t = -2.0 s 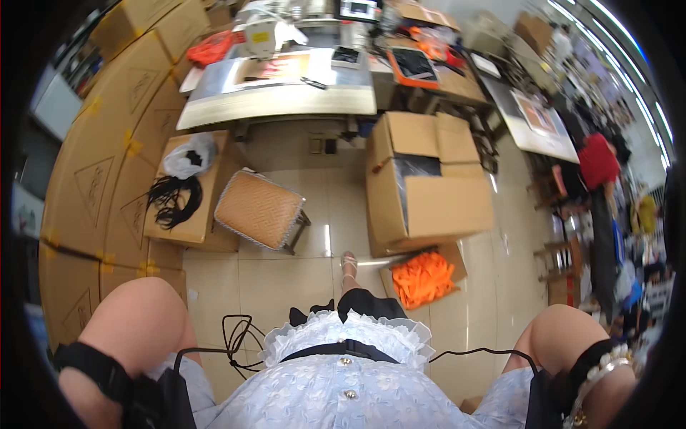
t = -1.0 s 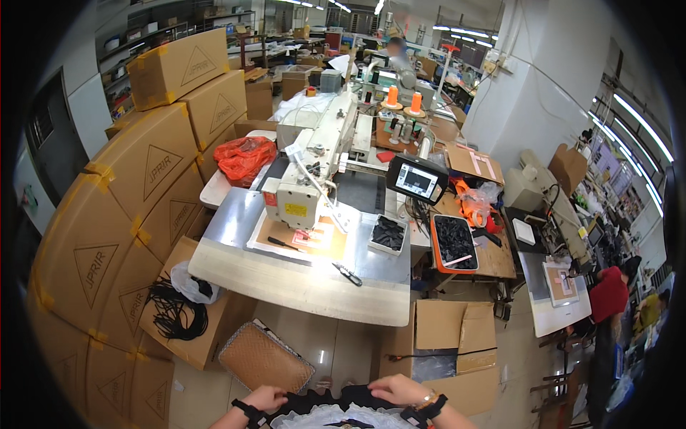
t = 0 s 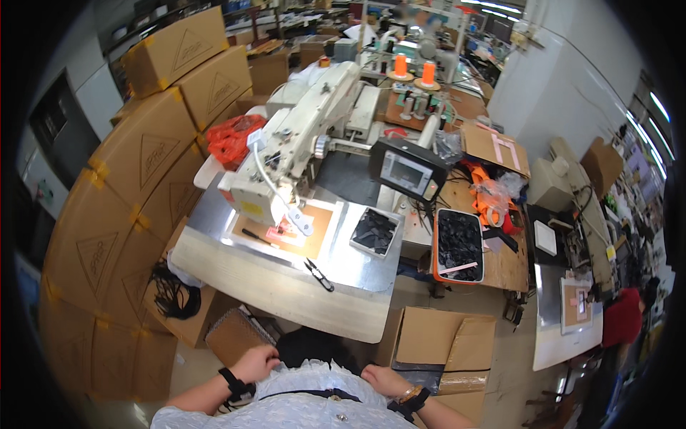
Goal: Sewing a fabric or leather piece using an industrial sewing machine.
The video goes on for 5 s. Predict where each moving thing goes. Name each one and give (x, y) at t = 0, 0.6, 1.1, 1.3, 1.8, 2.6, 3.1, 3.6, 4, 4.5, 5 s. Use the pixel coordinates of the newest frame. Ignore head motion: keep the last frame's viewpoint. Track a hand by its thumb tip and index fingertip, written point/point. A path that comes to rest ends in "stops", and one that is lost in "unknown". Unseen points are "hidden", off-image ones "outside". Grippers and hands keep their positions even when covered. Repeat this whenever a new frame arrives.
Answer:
left hand: (278, 362)/(277, 358) (277, 336)/(284, 337) (255, 322)/(263, 326) (256, 325)/(260, 330) (231, 324)/(242, 324) (237, 300)/(250, 297) (225, 301)/(245, 298) (218, 299)/(233, 301) (220, 307)/(240, 307) (237, 273)/(246, 265) (246, 244)/(252, 240)
right hand: (363, 374)/(363, 375) (343, 342)/(343, 340) (288, 341)/(290, 342) (284, 338)/(282, 339) (273, 343)/(274, 343) (320, 387)/(319, 381) (350, 334)/(350, 327) (340, 348)/(342, 343) (332, 350)/(335, 347) (343, 376)/(349, 372) (337, 256)/(336, 251)

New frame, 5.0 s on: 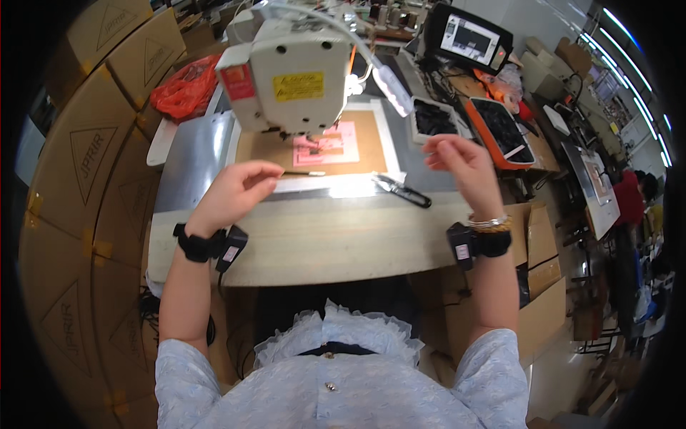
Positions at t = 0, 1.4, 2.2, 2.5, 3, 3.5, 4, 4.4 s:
left hand: (272, 184)/(279, 176) (163, 94)/(177, 84) (317, 150)/(311, 137) (353, 241)/(346, 228) (87, 98)/(113, 84) (169, 51)/(186, 41) (195, 35)/(210, 31) (196, 29)/(212, 22)
right hand: (440, 143)/(428, 142) (444, 159)/(435, 147) (224, 218)/(193, 193) (239, 218)/(238, 206) (254, 234)/(255, 245) (255, 235)/(225, 188) (224, 253)/(213, 188) (215, 273)/(206, 205)

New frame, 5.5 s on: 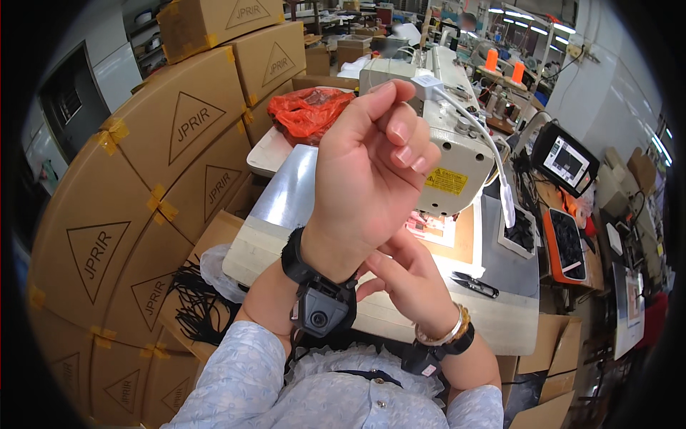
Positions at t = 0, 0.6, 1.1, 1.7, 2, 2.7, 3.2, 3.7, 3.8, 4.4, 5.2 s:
left hand: (377, 85)/(409, 82) (396, 196)/(429, 182) (356, 82)/(373, 77) (374, 102)/(387, 102) (372, 127)/(380, 130) (400, 131)/(411, 135) (419, 146)/(421, 150) (374, 156)/(380, 159) (384, 158)/(391, 164) (389, 155)/(398, 159) (235, 152)/(240, 158)
right hand: (365, 256)/(352, 246) (345, 270)/(342, 252) (367, 272)/(363, 251) (356, 286)/(352, 276) (378, 275)/(373, 269) (344, 318)/(354, 264) (364, 300)/(377, 264) (342, 307)/(360, 270) (344, 303)/(363, 267) (351, 312)/(357, 275) (341, 325)/(337, 315)

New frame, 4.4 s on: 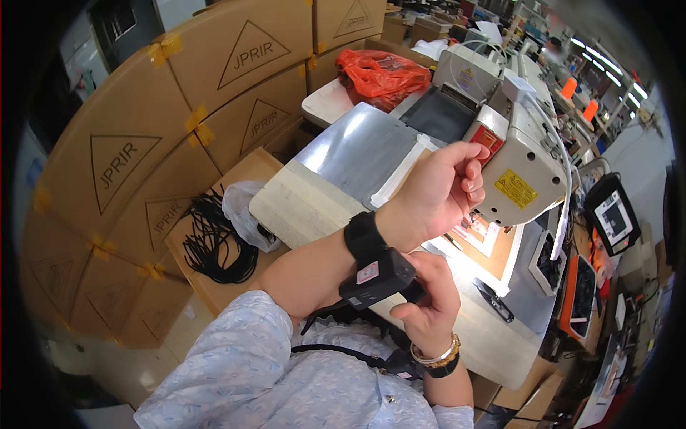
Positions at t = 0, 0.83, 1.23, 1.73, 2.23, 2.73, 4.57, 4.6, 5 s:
left hand: (472, 143)/(480, 151) (347, 64)/(354, 74) (466, 106)/(491, 131) (531, 170)/(531, 174) outside outside (496, 368)/(499, 339) (496, 371)/(499, 340) (484, 340)/(496, 337)
right hand: (384, 296)/(402, 257) (371, 308)/(373, 296) (386, 290)/(395, 267) (423, 285)/(422, 269) (411, 301)/(408, 295) (401, 291)/(388, 285) (589, 272)/(595, 261) (591, 273)/(594, 260) (590, 285)/(592, 273)

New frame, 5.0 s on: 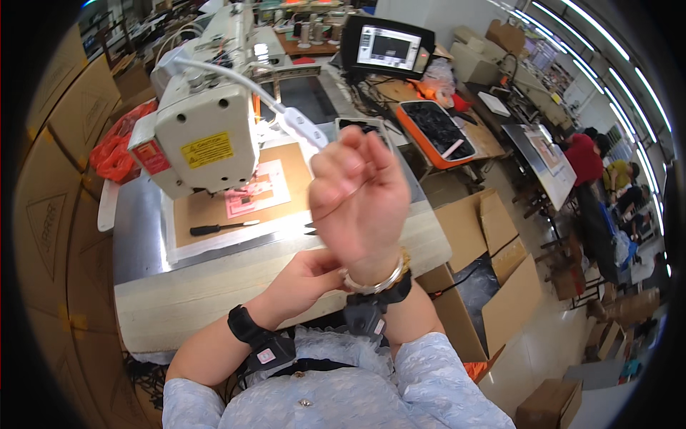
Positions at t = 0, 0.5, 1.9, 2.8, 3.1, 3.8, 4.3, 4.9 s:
left hand: (346, 273)/(359, 257) (344, 282)/(348, 268) (342, 273)/(363, 270) (258, 264)/(266, 240) (360, 299)/(356, 265) (226, 234)/(231, 229) (238, 233)/(241, 232) (225, 239)/(223, 227)
right hand: (376, 136)/(350, 130) (264, 240)/(239, 269) (286, 180)/(283, 166) (386, 165)/(376, 160) (348, 153)/(334, 146) (313, 203)/(306, 207) (304, 211)/(297, 215) (322, 190)/(318, 190)

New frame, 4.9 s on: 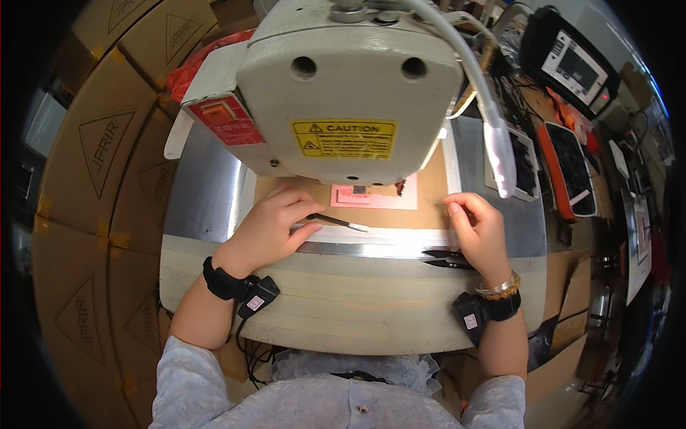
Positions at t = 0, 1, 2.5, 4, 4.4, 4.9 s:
left hand: (316, 226)/(318, 211) (333, 254)/(339, 239) (315, 266)/(320, 258) (316, 276)/(324, 265) stops
right hand: (453, 207)/(447, 204) (507, 153)/(507, 136) (537, 119)/(554, 96) (533, 110)/(544, 84) (538, 114)/(549, 88) (544, 108)/(557, 79)

